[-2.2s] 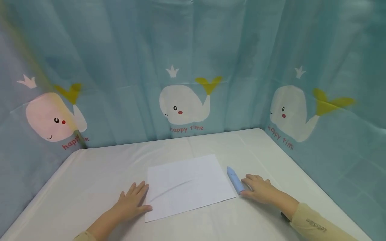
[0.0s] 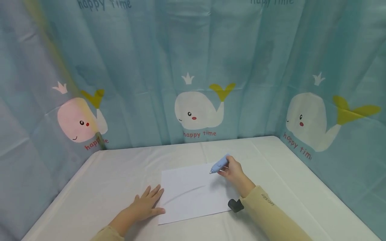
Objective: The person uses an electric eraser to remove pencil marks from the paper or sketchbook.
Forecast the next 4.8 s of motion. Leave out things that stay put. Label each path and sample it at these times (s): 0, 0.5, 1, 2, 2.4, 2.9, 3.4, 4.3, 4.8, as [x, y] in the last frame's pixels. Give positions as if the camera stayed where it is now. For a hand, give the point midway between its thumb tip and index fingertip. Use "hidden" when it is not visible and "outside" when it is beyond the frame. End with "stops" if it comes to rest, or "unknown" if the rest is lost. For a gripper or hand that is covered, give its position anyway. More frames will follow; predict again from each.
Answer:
light blue electric eraser: [220, 164] [214, 170] [211, 170] [215, 170] [217, 170] [216, 170] [216, 169] [215, 171] [213, 173]
right hand: [222, 160] [211, 168] [204, 167] [206, 176] [207, 178] [207, 177] [207, 178] stops

